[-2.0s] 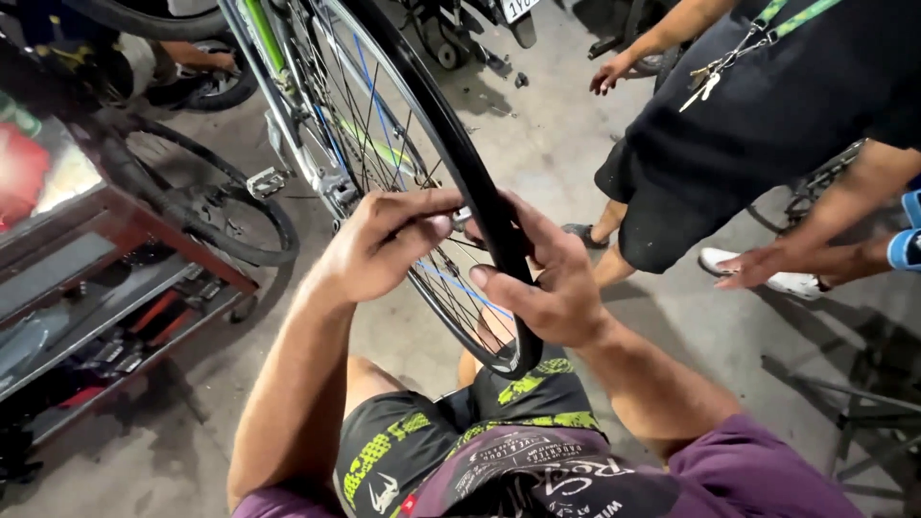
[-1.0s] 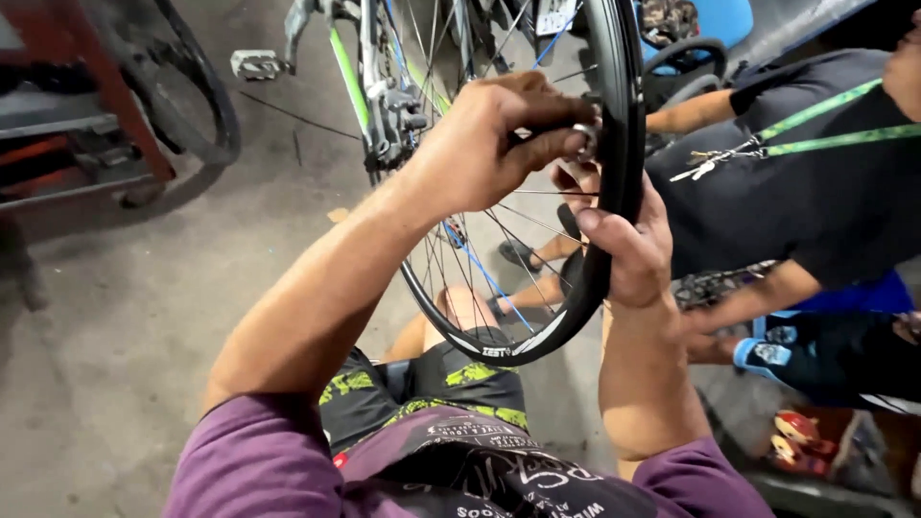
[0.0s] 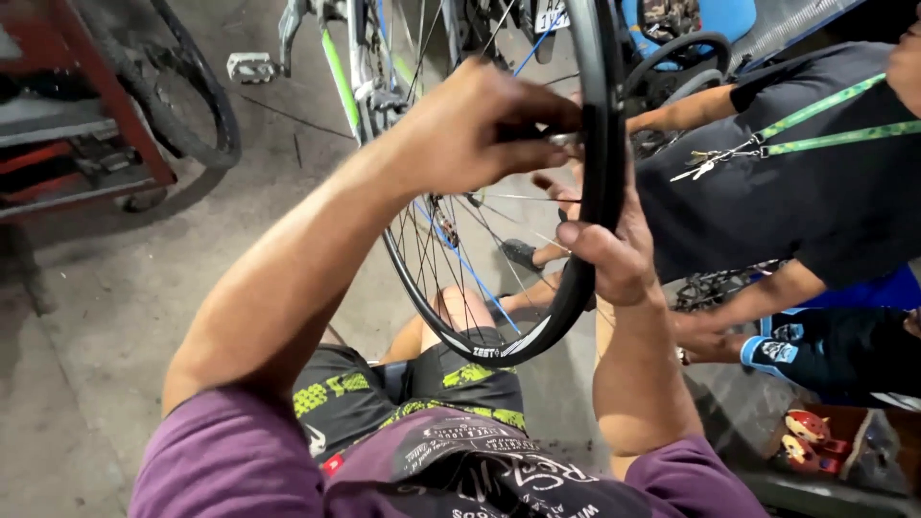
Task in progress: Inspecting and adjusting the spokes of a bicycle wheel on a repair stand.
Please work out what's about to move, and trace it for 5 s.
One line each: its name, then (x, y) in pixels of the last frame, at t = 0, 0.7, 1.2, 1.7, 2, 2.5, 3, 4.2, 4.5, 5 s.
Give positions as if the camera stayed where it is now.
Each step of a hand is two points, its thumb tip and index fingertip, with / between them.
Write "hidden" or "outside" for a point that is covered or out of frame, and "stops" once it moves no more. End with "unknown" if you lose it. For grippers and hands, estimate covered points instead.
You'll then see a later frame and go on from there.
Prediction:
small round silver spoke wrench: (564, 140) (550, 176) (563, 126) (547, 145) (556, 151) (568, 136) (553, 181) (555, 118) (565, 130) (548, 158)
left hand: (552, 152)/(579, 123) (554, 202)/(545, 185) (567, 156)/(564, 102) (563, 154)/(573, 131) (545, 167)/(545, 162) (559, 139)/(568, 109) (546, 192)/(539, 184) (560, 144)/(569, 128) (559, 137)/(574, 116) (558, 188)/(550, 163)
right hand: (566, 224)/(598, 125) (575, 210)/(586, 124) (573, 212)/(562, 158) (565, 233)/(585, 142) (562, 242)/(577, 134) (557, 229)/(577, 164) (568, 192)/(578, 111) (567, 225)/(591, 124) (549, 230)/(579, 147) (584, 165)/(598, 74)

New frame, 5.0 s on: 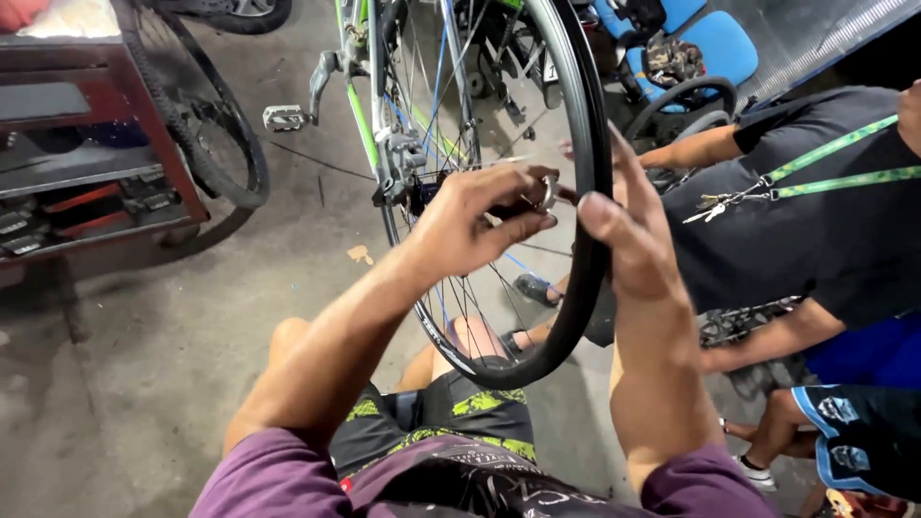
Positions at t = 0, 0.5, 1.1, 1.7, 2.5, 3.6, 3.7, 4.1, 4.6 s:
black-rimmed bicycle wheel with some blue spokes: (492, 176) (491, 177) (492, 177) (493, 168) (480, 176) (507, 165) (511, 163) (500, 165) (486, 177)
small round silver spoke wrench: (547, 193) (553, 143) (554, 146) (553, 156) (537, 144) (557, 171) (558, 177) (536, 210) (547, 156)
left hand: (557, 219)/(548, 197) (574, 168)/(545, 132) (567, 174)/(547, 138) (555, 150)/(566, 137) (548, 167)/(532, 120) (551, 162)/(572, 142) (553, 171)/(571, 159) (548, 234)/(532, 215) (551, 181)/(545, 140)
right hand: (579, 199)/(591, 120) (562, 216)/(560, 167) (562, 222)/(559, 182) (554, 226)/(574, 183) (564, 212)/(560, 182) (556, 230)/(572, 211) (557, 240)/(568, 214) (551, 215)/(552, 143) (544, 238)/(555, 203)

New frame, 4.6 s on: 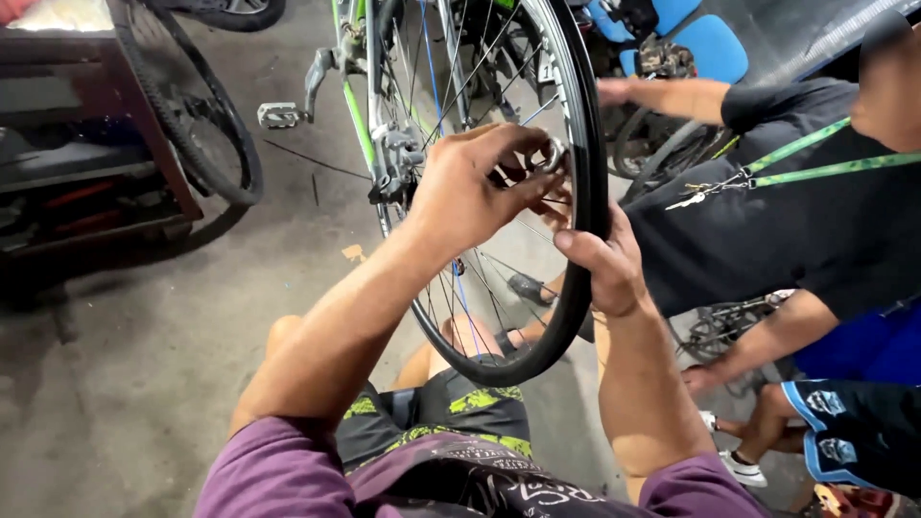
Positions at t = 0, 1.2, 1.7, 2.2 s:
black-rimmed bicycle wheel with some blue spokes: (489, 176) (524, 161) (496, 175) (463, 197)
small round silver spoke wrench: (550, 155) (550, 188) hidden hidden
left hand: (553, 179)/(548, 139) (559, 207)/(556, 182) (544, 221)/(539, 177) (544, 216)/(537, 191)
right hand: (547, 236)/(557, 201) (549, 267)/(562, 190) (553, 258)/(562, 193) (555, 235)/(543, 216)

